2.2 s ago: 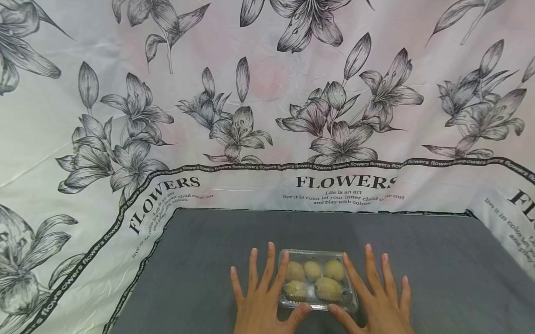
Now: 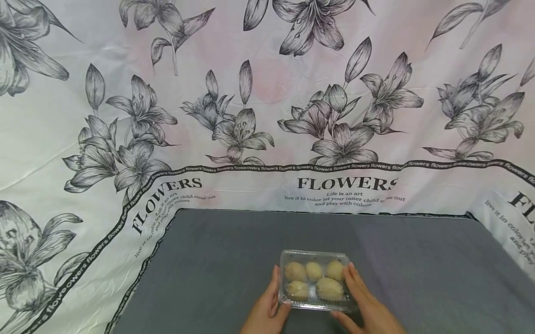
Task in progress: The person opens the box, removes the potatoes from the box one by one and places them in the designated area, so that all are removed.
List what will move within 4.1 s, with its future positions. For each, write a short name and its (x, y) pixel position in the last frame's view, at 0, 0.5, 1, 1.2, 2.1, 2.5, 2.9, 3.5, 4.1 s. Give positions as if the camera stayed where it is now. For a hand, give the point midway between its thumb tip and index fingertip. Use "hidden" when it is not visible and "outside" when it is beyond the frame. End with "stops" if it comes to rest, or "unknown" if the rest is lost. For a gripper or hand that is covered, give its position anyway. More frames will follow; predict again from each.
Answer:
right hand: (339, 287) (339, 287) (338, 286) (339, 287) (339, 285) (340, 284) (341, 278) (343, 263) (346, 248)

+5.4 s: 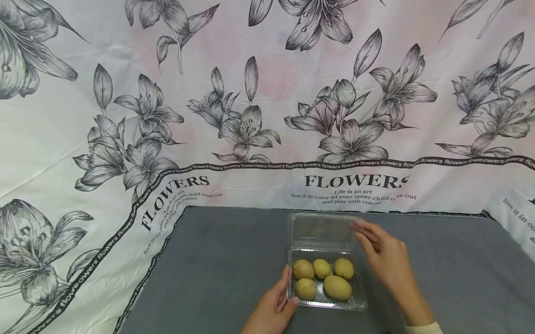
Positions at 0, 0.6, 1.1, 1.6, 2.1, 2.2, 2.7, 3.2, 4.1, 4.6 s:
right hand: (358, 227) (355, 229) (355, 231) (354, 235) (355, 238) (355, 237) (341, 250) (332, 281) (333, 286) (333, 287)

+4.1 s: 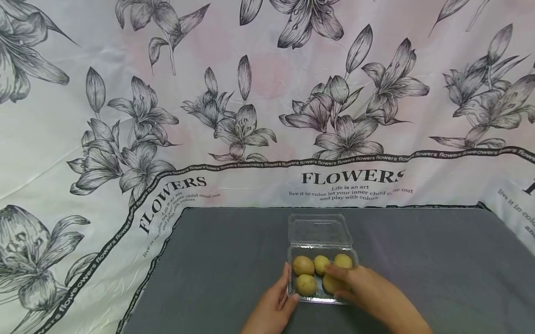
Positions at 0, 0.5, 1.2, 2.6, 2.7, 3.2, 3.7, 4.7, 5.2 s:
large oval yellow potato: (336, 284) (336, 283) (336, 281) (344, 260) (345, 258) (355, 253) (365, 250) (372, 249) (372, 248)
right hand: (332, 282) (332, 283) (332, 282) (344, 261) (345, 261) (356, 257) (366, 253) (372, 252) (372, 250)

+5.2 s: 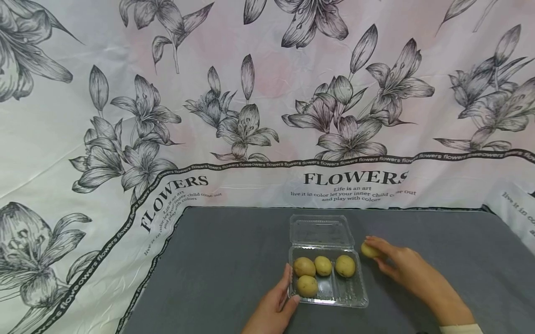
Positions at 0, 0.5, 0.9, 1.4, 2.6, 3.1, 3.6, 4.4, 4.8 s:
right hand: (374, 252) (376, 250) (375, 251) (376, 251) (358, 249) (324, 271) (317, 279) (314, 283) (309, 284)

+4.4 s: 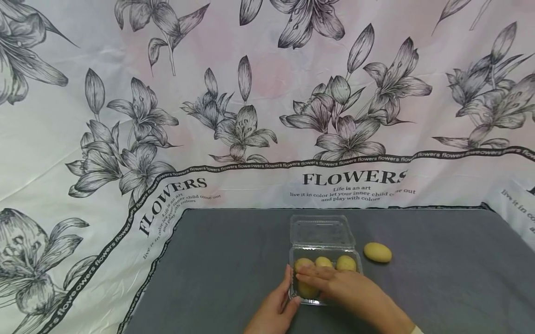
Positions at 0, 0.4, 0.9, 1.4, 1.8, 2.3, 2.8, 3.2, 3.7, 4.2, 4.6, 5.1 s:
small round yellow potato: (308, 287) (307, 287) (307, 287) (307, 287) (307, 284) (310, 280) (317, 274) (322, 268) (328, 265) (334, 263) (339, 261) (347, 258)
right hand: (314, 284) (310, 285) (309, 284) (310, 283) (312, 281) (318, 278) (325, 274) (333, 267) (337, 263) (345, 261) (348, 259) (354, 258)

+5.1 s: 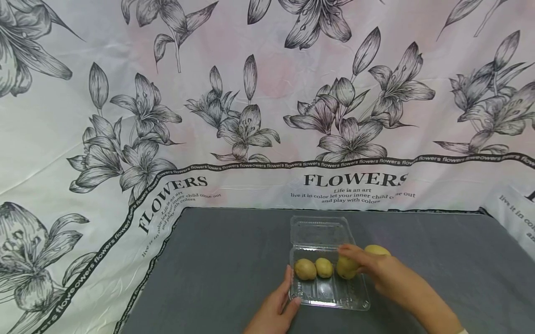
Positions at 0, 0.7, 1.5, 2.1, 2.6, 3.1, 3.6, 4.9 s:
small round yellow potato: (349, 260) (361, 259) (380, 252) (395, 251) (401, 252) (406, 253) stops
right hand: (355, 259) (366, 257) (384, 250) (394, 250) (400, 250) (406, 252) stops

